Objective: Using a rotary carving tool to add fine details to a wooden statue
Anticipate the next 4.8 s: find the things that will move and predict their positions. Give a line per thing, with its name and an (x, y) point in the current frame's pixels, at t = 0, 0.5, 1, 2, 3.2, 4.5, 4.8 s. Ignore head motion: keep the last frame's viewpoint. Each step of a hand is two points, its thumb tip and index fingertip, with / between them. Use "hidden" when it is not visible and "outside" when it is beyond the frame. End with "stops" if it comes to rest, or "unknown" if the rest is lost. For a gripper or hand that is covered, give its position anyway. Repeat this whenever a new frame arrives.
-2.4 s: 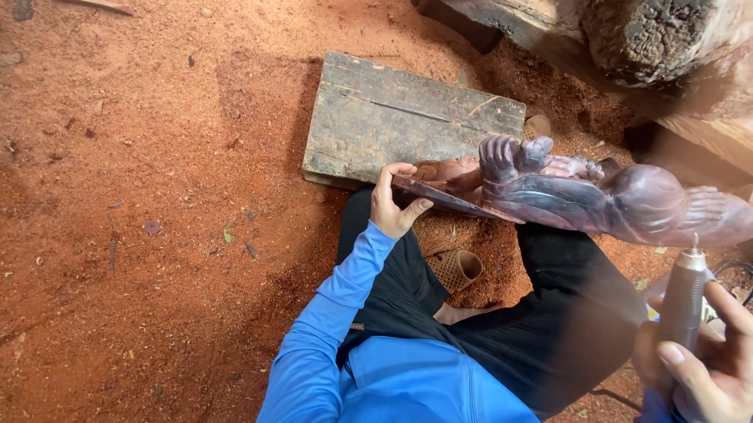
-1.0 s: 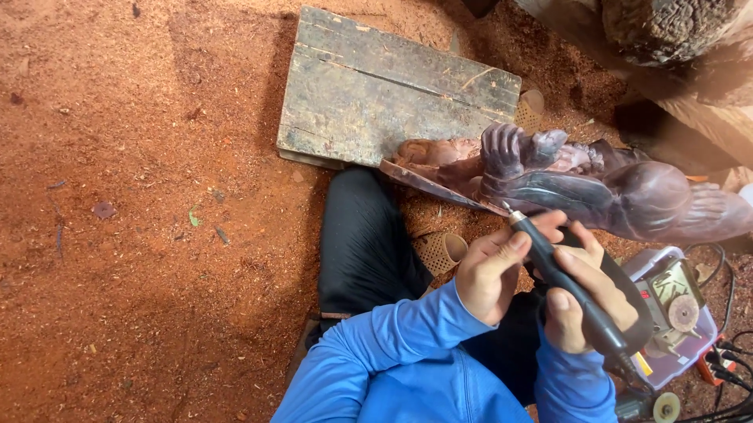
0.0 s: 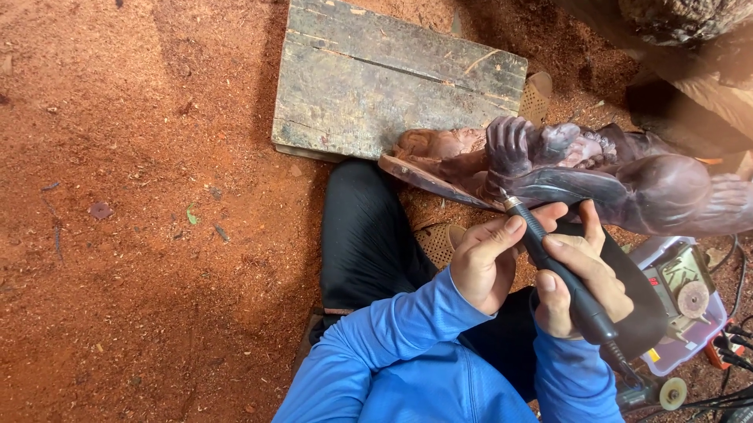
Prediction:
black rotary carving tool: (561, 273) (562, 273) (572, 269) (567, 272) (575, 267) stops
right hand: (546, 274)/(549, 245) (545, 272)/(546, 244) (560, 272)/(561, 245) (555, 276)/(557, 247) (564, 266)/(568, 245) stops

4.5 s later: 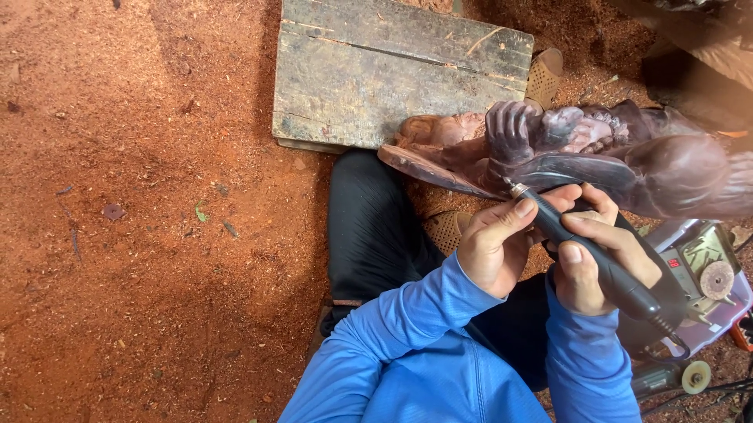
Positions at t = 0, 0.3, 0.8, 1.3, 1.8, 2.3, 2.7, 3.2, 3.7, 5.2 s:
black rotary carving tool: (582, 250) (583, 251) (590, 245) (592, 245) (595, 247) (600, 245) (605, 246) (543, 256) (543, 255) (553, 255)
left hand: (526, 204)/(562, 204) (528, 203)/(562, 202) (534, 201)/(566, 203) (536, 202)/(567, 204) (537, 200)/(571, 198) (543, 201)/(572, 204) (553, 202)/(577, 205) (512, 205)/(541, 204) (509, 207)/(540, 205) (523, 204)/(550, 196)
right hand: (566, 248)/(573, 226) (568, 246)/(574, 226) (578, 246)/(582, 222) (579, 245)/(585, 225) (577, 246)/(583, 225) (585, 246)/(590, 220) (597, 245)/(601, 224) (521, 255)/(527, 224) (522, 254)/(526, 224) (532, 258)/(539, 224)

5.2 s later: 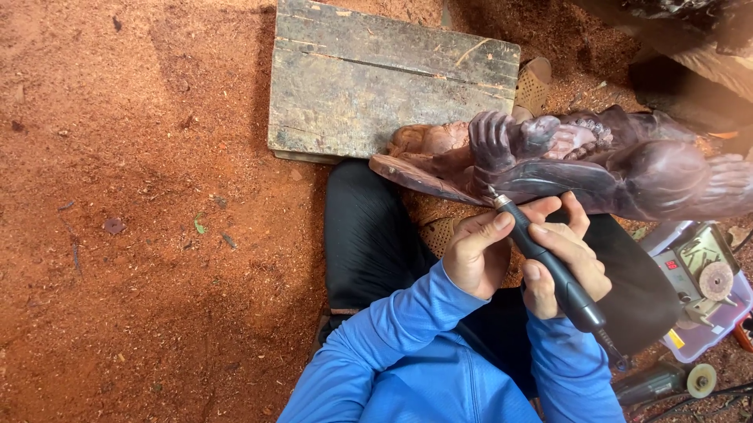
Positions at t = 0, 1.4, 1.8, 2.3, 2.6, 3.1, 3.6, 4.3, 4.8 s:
black rotary carving tool: (546, 261) (552, 258) (562, 260) (577, 263) (586, 265) (566, 298) (512, 267) (514, 264) (520, 262)
left hand: (513, 211)/(541, 203) (516, 218)/(548, 210) (523, 218)/(553, 212) (538, 219)/(567, 216) (547, 221)/(575, 219) (551, 250)/(579, 260) (489, 236)/(519, 234) (490, 229)/(522, 221) (498, 227)/(528, 222)
right hand: (526, 264)/(532, 230) (539, 264)/(545, 231) (549, 265)/(555, 232) (564, 268)/(569, 236) (574, 271)/(579, 236) (533, 296)/(569, 268) (513, 307)/(515, 244) (522, 297)/(518, 233) (523, 295)/(523, 233)

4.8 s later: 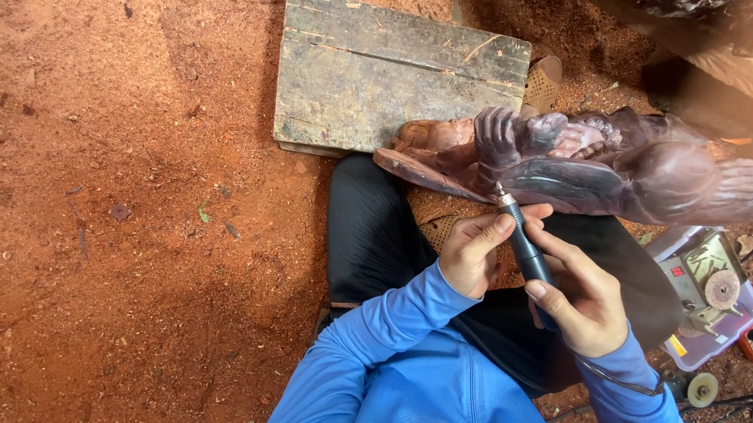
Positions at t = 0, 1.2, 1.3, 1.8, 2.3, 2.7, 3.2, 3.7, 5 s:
black rotary carving tool: (528, 257) (532, 254) (534, 256) (554, 257) (571, 261) (602, 277) (596, 256) (561, 256) (569, 255)
left hand: (508, 221)/(538, 217) (511, 221)/(538, 222) (515, 222)/(543, 223) (540, 223)/(569, 223) (537, 240)/(564, 225) (546, 226)/(570, 222) (539, 230)/(562, 207) (505, 227)/(532, 218) (508, 226)/(538, 219)
right hand: (531, 290)/(532, 228) (534, 290)/(536, 229) (536, 289)/(539, 230) (554, 295)/(564, 233) (577, 303)/(568, 245) (581, 295)/(600, 251) (648, 295)/(599, 222) (548, 282)/(544, 247) (550, 276)/(546, 240)

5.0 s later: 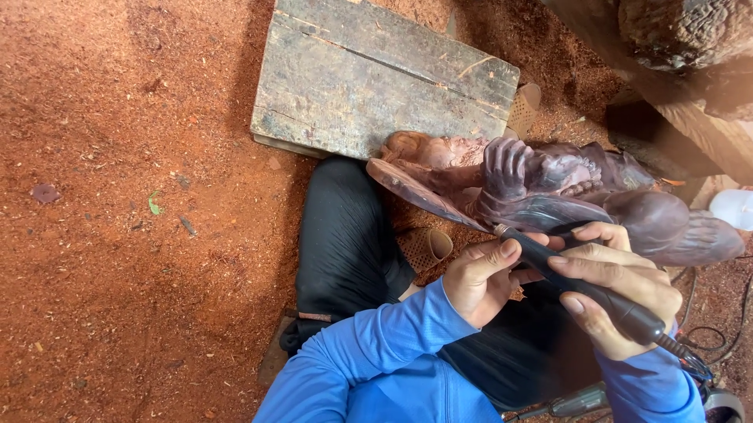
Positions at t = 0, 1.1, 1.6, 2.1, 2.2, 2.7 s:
black rotary carving tool: (576, 282) (596, 304) (664, 319) (643, 321) (645, 315) (662, 318)
dark carved wooden statue: (559, 199) (559, 199) (567, 207) (570, 211) (571, 209) (582, 206)
left hand: (512, 246)/(541, 241) (525, 271)/(551, 265) (375, 169)/(379, 169) (389, 152)/(390, 165) (384, 152)/(389, 162) (393, 221)/(392, 210)
right hand: (559, 303)/(557, 266) (579, 328)/(575, 289) (685, 398)/(677, 345) (649, 313)/(647, 301) (641, 321)/(643, 310) (678, 378)/(675, 328)

